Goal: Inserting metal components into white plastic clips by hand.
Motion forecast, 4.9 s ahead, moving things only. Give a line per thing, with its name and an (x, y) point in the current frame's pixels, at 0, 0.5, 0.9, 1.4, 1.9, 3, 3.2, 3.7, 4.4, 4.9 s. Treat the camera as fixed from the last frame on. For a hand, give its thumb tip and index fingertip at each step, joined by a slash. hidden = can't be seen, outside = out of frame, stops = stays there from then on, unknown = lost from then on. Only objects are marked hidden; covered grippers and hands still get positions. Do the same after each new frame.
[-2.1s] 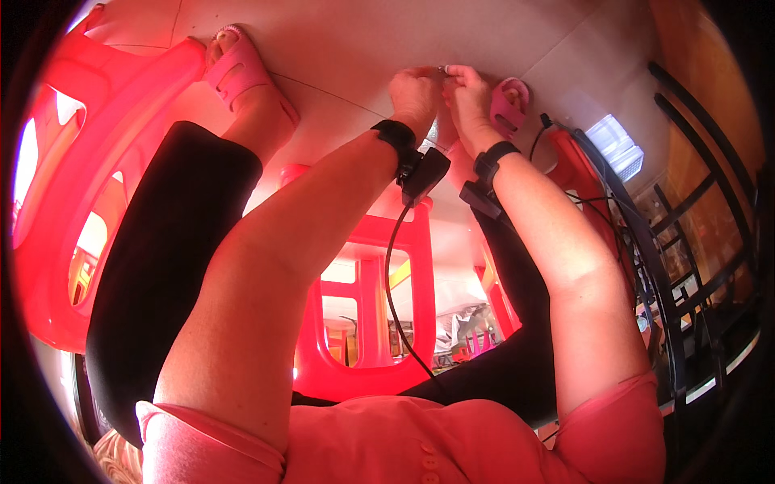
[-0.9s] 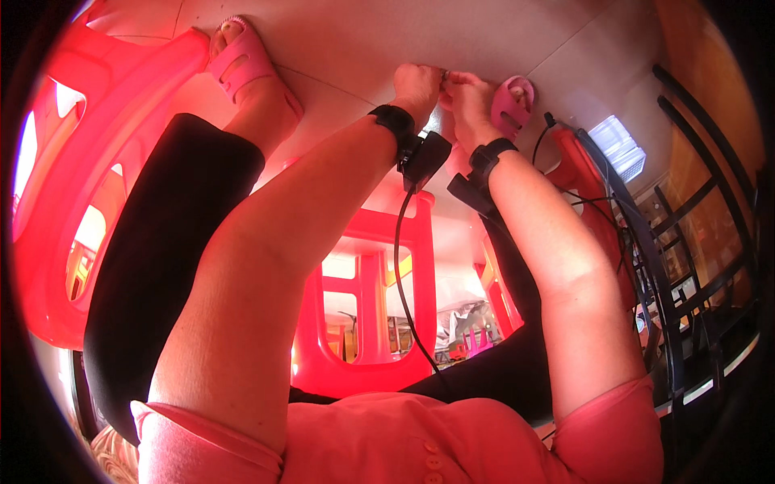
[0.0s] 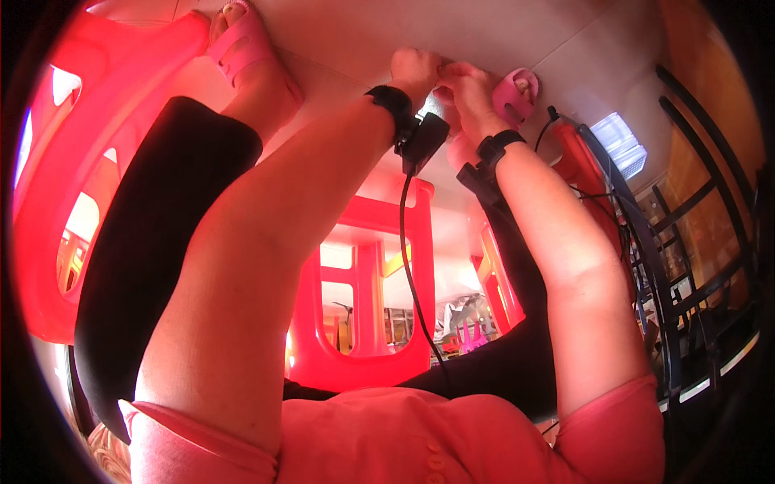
red plastic stool: (361, 278) (361, 278) (361, 278) (361, 278) (361, 278) hidden hidden (372, 278) (400, 214) (468, 117)
left hand: (439, 75)/(444, 76) (452, 75)/(460, 84) (545, 98)/(529, 152) outside/(524, 442) outside outside/(463, 475) outside/(461, 474) (404, 306)/(412, 282) (450, 252)/(435, 234) (491, 206)/(463, 177)
right hand: (447, 73)/(442, 71) (442, 98)/(438, 98) (495, 218)/(502, 184) (451, 469)/outside outside (446, 460)/(456, 464) (443, 455)/(458, 457) (543, 376)/(553, 381) (623, 282)/(618, 261) (670, 223)/(669, 202)

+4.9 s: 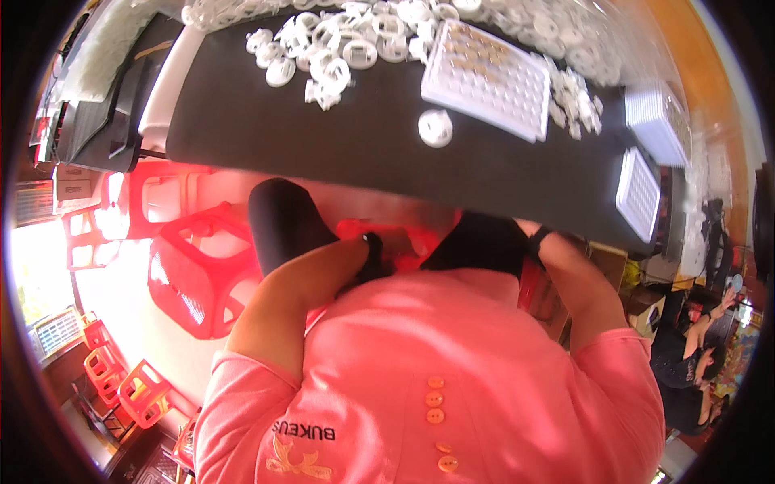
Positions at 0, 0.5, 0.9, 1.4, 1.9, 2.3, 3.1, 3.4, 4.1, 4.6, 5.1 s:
round white plastic clip: (435, 127) (435, 127) (435, 127) (435, 127) (435, 127) (435, 127) (435, 127) (435, 127) (446, 118) (435, 101) (440, 106)
small metal insert: hidden hidden hidden hidden hidden hidden hidden (471, 245) (485, 131) (470, 118) (469, 117)
left hand: (412, 263)/(400, 262) (402, 262)/(387, 253) (406, 249)/(388, 247) (518, 353)/(572, 276) unknown
right hand: (498, 192)/(501, 185) (493, 189)/(500, 177) (500, 178)/(504, 167) (463, 207)/(470, 203) (456, 204)/(464, 203) (467, 218)/(470, 219) (446, 237)/(452, 231) (469, 244)/(475, 238) (488, 142)/(483, 141) (472, 130)/(470, 126) (464, 132)/(469, 124)

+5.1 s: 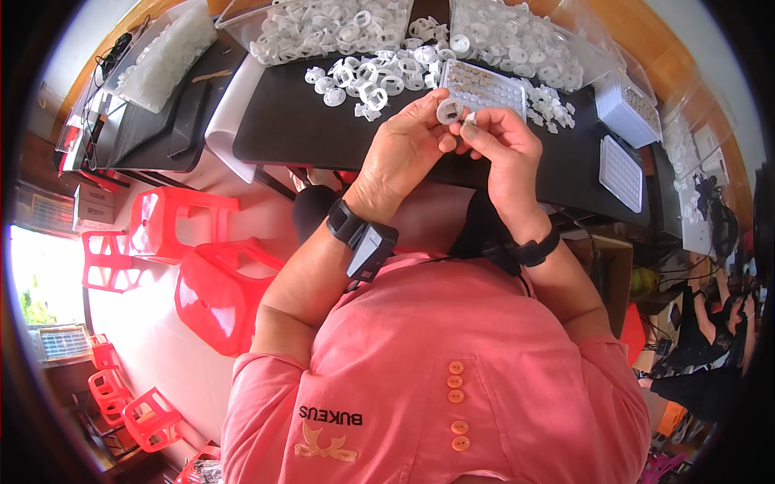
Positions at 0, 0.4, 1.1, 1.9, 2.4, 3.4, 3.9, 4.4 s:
round white plastic clip: (449, 111) (423, 126) (420, 111) (411, 168) (452, 141) (367, 138) (437, 82) (642, 26)
small metal insert: (470, 117) (456, 107) (454, 98) hidden hidden (434, 117) (443, 117) hidden
left hand: (430, 101)/(446, 91) (431, 109)/(446, 93) (433, 103)/(446, 95) (421, 101)/(438, 98) (416, 86)/(444, 99) (408, 94)/(443, 112) (420, 99)/(454, 113) (458, 116)/(465, 115)
right hand: (468, 127)/(470, 123) (456, 117)/(460, 114) (453, 102)/(459, 105) (498, 184)/(488, 166) (504, 475)/(475, 474) (445, 127)/(444, 113) (452, 134)/(458, 120) (459, 140)/(469, 115)

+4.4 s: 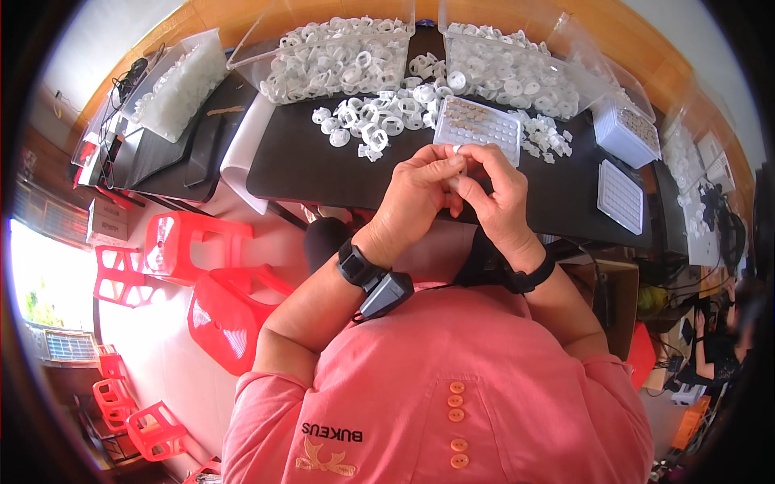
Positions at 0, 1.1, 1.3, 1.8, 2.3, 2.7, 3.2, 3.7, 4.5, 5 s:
round white plastic clip: (457, 155) (472, 175) (472, 173) (463, 164) (467, 168) (464, 163) (468, 165) (462, 165) stops
small metal insert: hidden (473, 177) (472, 174) (464, 167) (468, 169) (464, 164) (468, 166) (462, 165) stops
left hand: (452, 155)/(462, 152) (455, 174)/(467, 162) (453, 170)/(470, 163) (450, 166)/(466, 156) (453, 171)/(461, 155) (446, 171)/(461, 156) (451, 175)/(461, 158) (443, 167)/(459, 155) (443, 165)/(462, 153) (436, 163)/(460, 156)
right hand: (455, 178)/(463, 153) (467, 186)/(480, 168) (465, 183)/(478, 167) (469, 178)/(475, 165) (471, 180)/(475, 171) (478, 175)/(473, 161) (480, 176)/(477, 160) (476, 179)/(472, 159) (487, 174)/(487, 154) (473, 176)/(475, 161)

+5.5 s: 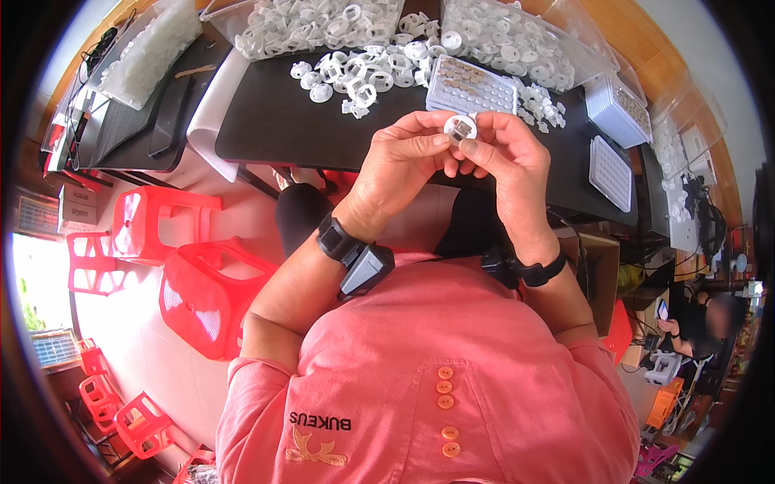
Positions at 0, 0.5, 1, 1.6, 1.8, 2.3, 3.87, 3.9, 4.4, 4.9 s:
round white plastic clip: (460, 129) (473, 117) (466, 115) (469, 114) (473, 119) (469, 122) (458, 131) (457, 132) (455, 126) (453, 123)
small metal insert: hidden hidden hidden hidden hidden hidden (467, 89) (466, 90) (484, 103) (487, 127)
left hand: (439, 129)/(457, 119) (453, 122)/(462, 114) (450, 116)/(460, 110) (459, 119)/(463, 115) (456, 123)/(467, 111) (445, 115)/(462, 115) (438, 123)/(455, 119) (438, 123)/(455, 119) (433, 116)/(455, 114) (430, 116)/(451, 110)
right hand: (469, 138)/(472, 125) (477, 126)/(484, 121) (467, 129)/(475, 123) (483, 121)/(485, 112) (487, 122)/(486, 115) (485, 118)/(477, 111) (474, 93)/(475, 88) (474, 92)/(476, 87) (489, 108)/(488, 108) (491, 134)/(489, 135)

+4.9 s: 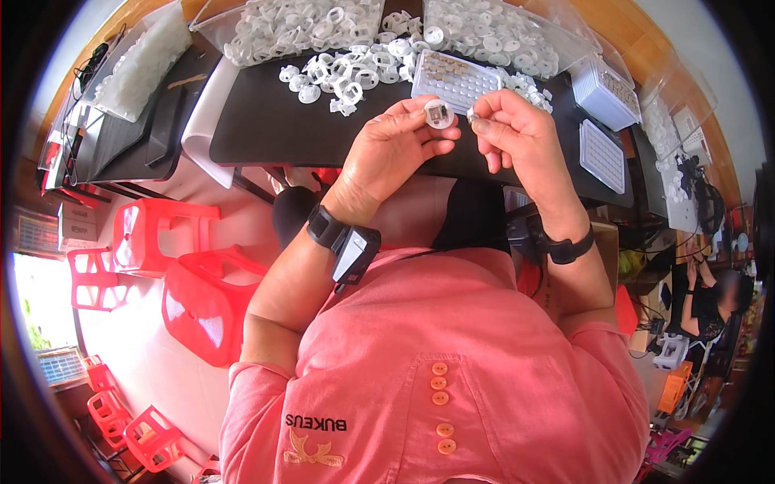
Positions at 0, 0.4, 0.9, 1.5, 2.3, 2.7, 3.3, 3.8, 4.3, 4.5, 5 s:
small metal insert: (471, 115) (396, 171) (388, 169) (409, 143) (438, 110) (442, 111) (446, 113) (443, 111) (444, 114) hidden hidden
left hand: (415, 109)/(436, 102) (416, 104)/(434, 95) (404, 99)/(423, 90) (412, 100)/(432, 92) (425, 103)/(442, 103) (427, 102)/(448, 107) (425, 103)/(443, 104) (426, 103)/(443, 107) (429, 104)/(445, 109) (431, 105)/(446, 110) (436, 107)/(450, 112)
right hand: (476, 121)/(474, 122) (400, 177)/(401, 179) (396, 178)/(396, 167) (418, 146)/(419, 140) (446, 112)/(451, 113) (445, 116)/(449, 119) (452, 122)/(454, 116) (455, 123)/(455, 116) (458, 119)/(458, 113) (455, 118)/(457, 112) (456, 122)/(459, 123)

